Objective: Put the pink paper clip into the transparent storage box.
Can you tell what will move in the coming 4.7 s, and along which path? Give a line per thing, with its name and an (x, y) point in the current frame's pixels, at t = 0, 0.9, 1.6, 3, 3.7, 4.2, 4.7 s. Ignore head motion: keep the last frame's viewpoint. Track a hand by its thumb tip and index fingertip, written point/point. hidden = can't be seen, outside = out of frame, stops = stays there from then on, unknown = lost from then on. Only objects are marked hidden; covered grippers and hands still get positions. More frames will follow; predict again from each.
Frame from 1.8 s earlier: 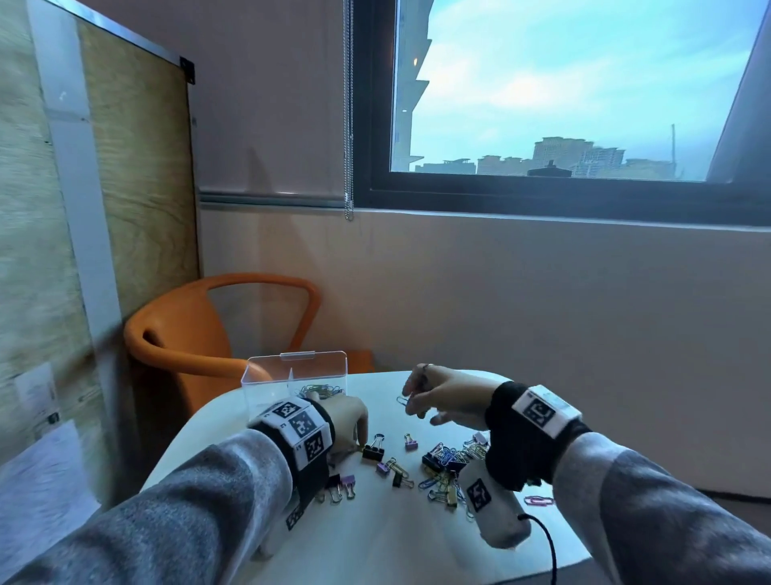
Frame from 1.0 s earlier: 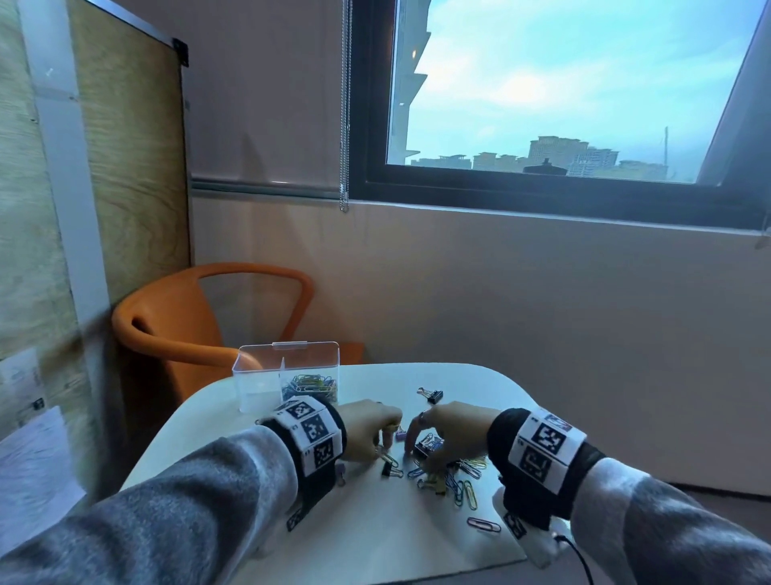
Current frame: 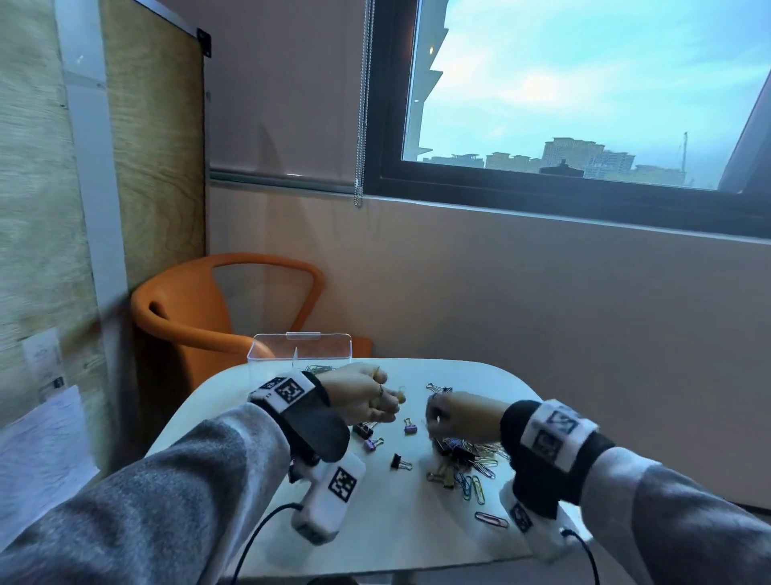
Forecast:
bunch of colored paper clips: (393, 396) hidden (419, 405) (333, 358) hidden hidden hidden
left hand: (385, 407)/(385, 384) (460, 409)/(436, 418) (427, 404)/(415, 418) (330, 345)/(342, 352) (340, 341)/(354, 336) (466, 485)/(465, 464) (428, 447)/(439, 413)
right hand: (429, 429)/(433, 435) (481, 407)/(493, 424) (451, 407)/(473, 420) (338, 364)/(343, 351) (374, 342)/(372, 331) (503, 524)/(511, 452) (485, 518)/(494, 457)

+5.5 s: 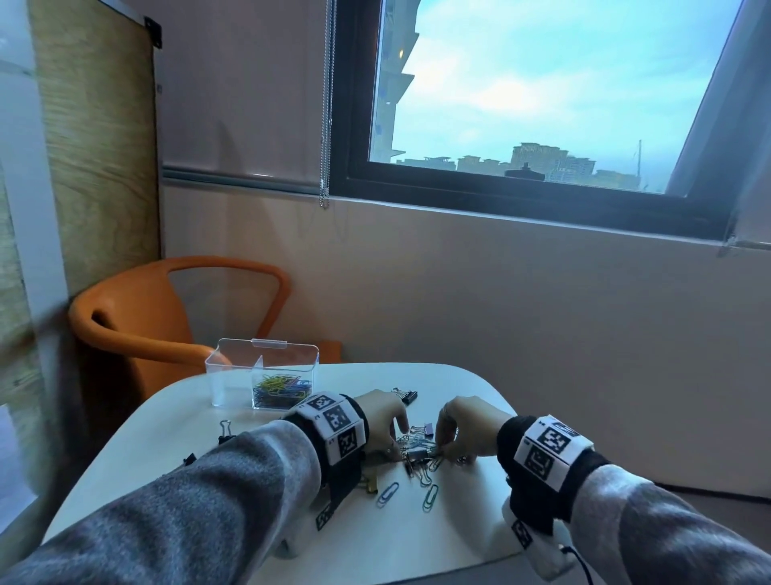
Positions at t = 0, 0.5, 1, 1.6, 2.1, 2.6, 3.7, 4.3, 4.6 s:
bunch of colored paper clips: (398, 449) (367, 408) (269, 344) (288, 365) hidden hidden hidden hidden hidden
bunch of colored paper clips: (441, 456) (427, 427) (307, 349) hidden hidden hidden hidden hidden hidden
bunch of colored paper clips: hidden hidden hidden hidden hidden hidden hidden (300, 340) (282, 349)
bunch of colored paper clips: hidden hidden hidden hidden hidden hidden (446, 461) (411, 410) (317, 341)
left hand: (405, 453)/(408, 426) (371, 415)/(373, 403) (277, 344)/(273, 334) (293, 350)/(298, 339) (421, 416)/(432, 398) (423, 452)/(417, 411) (412, 452)/(412, 443) (307, 340)/(310, 335) (282, 346)/(288, 342)
right hand: (445, 453)/(439, 450) (434, 429)/(431, 429) (307, 339)/(302, 337) (416, 322)/(398, 335) (462, 420)/(453, 417) (438, 504)/(444, 450) (454, 465)/(448, 458) (420, 418)/(411, 412) (318, 346)/(319, 338)

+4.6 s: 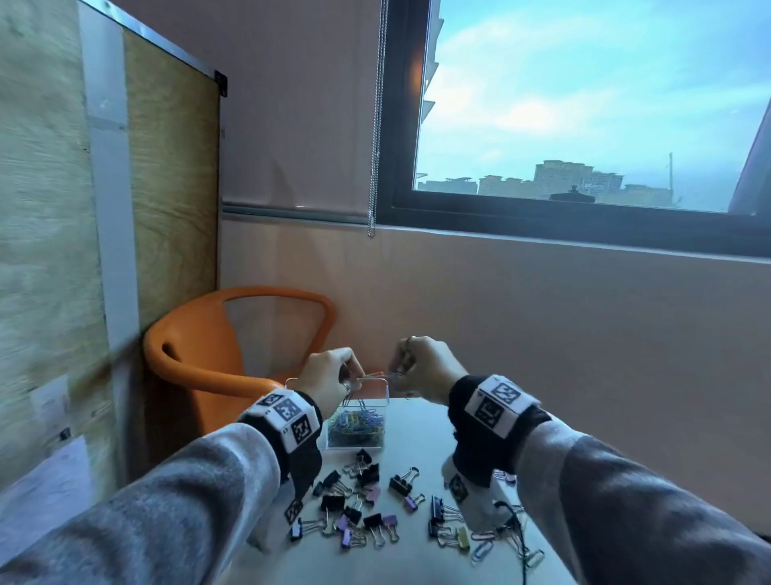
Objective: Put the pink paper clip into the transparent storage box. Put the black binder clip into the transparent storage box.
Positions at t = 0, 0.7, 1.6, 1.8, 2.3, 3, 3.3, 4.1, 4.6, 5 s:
bunch of colored paper clips: (355, 386) (341, 397) hidden hidden hidden hidden hidden hidden hidden hidden
bunch of colored paper clips: (392, 379) (364, 402) hidden hidden hidden hidden hidden hidden hidden hidden
bunch of colored paper clips: hidden hidden (478, 541) (478, 541) (478, 532) (473, 504) (425, 448) (348, 393) hidden hidden
green paper clip: (534, 558) (534, 558) (534, 558) (534, 558) (534, 558) (534, 561) (521, 553) (363, 396) hidden hidden
left hand: (354, 383)/(362, 379) (344, 393)/(355, 388) (458, 482)/(477, 479) (461, 478)/(473, 469) (476, 517)/(486, 517) (480, 502)/(476, 493) (439, 447)/(434, 443) (357, 405)/(361, 385) (372, 393)/(387, 380) (495, 515)/(490, 494)
right hand: (392, 384)/(394, 376) (358, 395)/(358, 395) (517, 515)/(497, 488) (512, 516)/(502, 503) (517, 528)/(513, 520) (543, 545)/(556, 537) (530, 547)/(523, 540) (367, 389)/(373, 391) (427, 405)/(426, 405) (505, 512)/(497, 501)

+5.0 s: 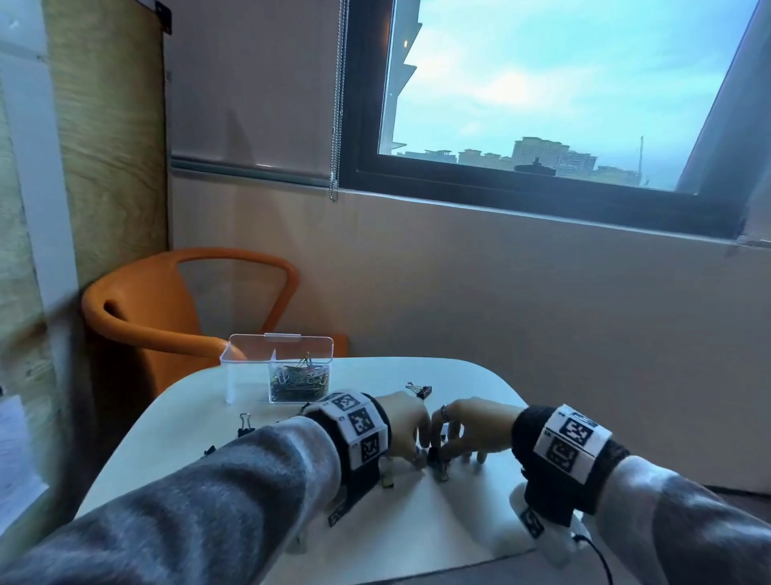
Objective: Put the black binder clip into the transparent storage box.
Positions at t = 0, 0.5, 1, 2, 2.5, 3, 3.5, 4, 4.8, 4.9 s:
large black binder clip: (436, 460) (417, 472) stops
handful of black binder clips: hidden hidden hidden hidden hidden hidden (292, 470) (285, 427) (275, 417) (273, 417)
left hand: (425, 457)/(425, 441) (397, 408)/(394, 397) (280, 343)/(279, 342) (260, 453)/(273, 421) (320, 440)/(322, 408) (305, 505)/(320, 446) (296, 465)/(316, 438) (300, 421)/(302, 414) (279, 401)/(287, 386) (277, 402)/(283, 384)
right hand: (436, 455)/(430, 447) (412, 397)/(411, 372) (302, 369)/(302, 333) (404, 433)/(415, 434) (385, 422)/(402, 409) (381, 491)/(358, 423) (385, 470)/(378, 438) (386, 456)/(382, 432) (399, 438)/(397, 414) (399, 441)/(396, 423)

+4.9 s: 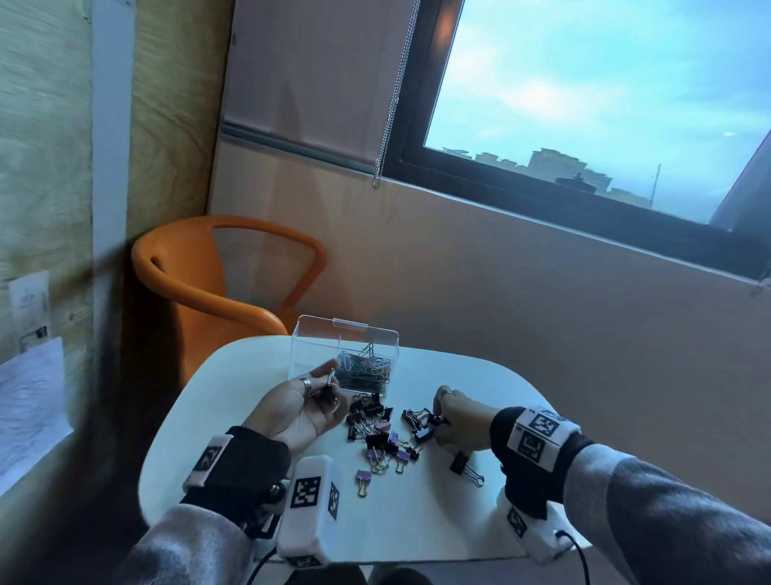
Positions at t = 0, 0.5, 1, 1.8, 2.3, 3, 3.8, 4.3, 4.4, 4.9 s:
transparent storage box: (345, 355) (345, 355) (345, 355) (335, 358) (316, 365) (332, 367) (352, 364) (364, 363) stops
handful of mixed binder clips: (437, 419) (468, 370) (455, 374) (389, 345) (342, 329) hidden hidden hidden hidden hidden
left hand: (331, 379)/(341, 363) (328, 380)/(340, 364) (319, 383)/(329, 367) (310, 362)/(301, 318) (317, 371)/(299, 343) (310, 291)/(305, 306) (334, 346)/(348, 334) (375, 500)/(386, 394) (373, 487)/(381, 391) (355, 423)/(364, 404)
right hand: (438, 432)/(435, 414) (460, 378)/(455, 368) (456, 346)/(447, 351) (396, 323)/(367, 327) (344, 300)/(326, 332) (349, 382)/(350, 310) (365, 357)/(366, 310) (473, 503)/(426, 408) (463, 494)/(417, 401) (412, 440)/(402, 417)

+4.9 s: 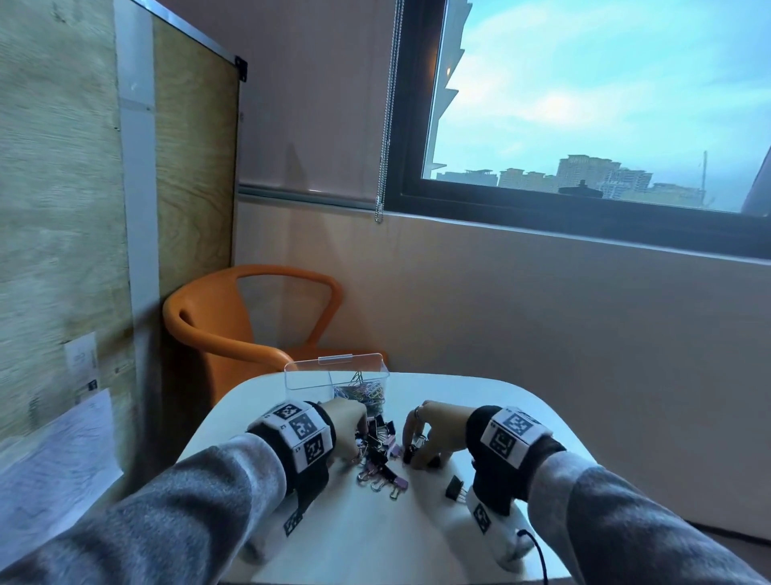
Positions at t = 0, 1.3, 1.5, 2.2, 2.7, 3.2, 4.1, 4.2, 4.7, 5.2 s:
transparent storage box: (337, 382) (337, 382) (337, 382) (328, 392) (304, 405) (296, 392) (330, 381) stops
handful of black and purple binder clips: (422, 452) (471, 380) (461, 379) (398, 374) (332, 363) (322, 352) hidden hidden hidden hidden
small bunch of binder clips: (361, 441) (340, 396) (318, 365) (307, 410) hidden hidden hidden hidden hidden hidden
left hand: (352, 450)/(363, 432) (351, 391)/(349, 391) (328, 361)/(324, 354) (309, 382)/(312, 346) (311, 403)/(310, 363) (304, 398)/(311, 366) (354, 407)/(370, 370) (367, 427)/(388, 409) (382, 472)/(383, 445) (361, 453)/(372, 447)
right hand: (409, 465)/(403, 443) (459, 374)/(459, 353) (459, 367)/(459, 352) (405, 356)/(393, 358) (334, 337)/(333, 352) (297, 318)/(306, 350) (431, 391)/(441, 383) (442, 419)/(457, 399) (446, 500)/(442, 480) (471, 460)/(456, 464)

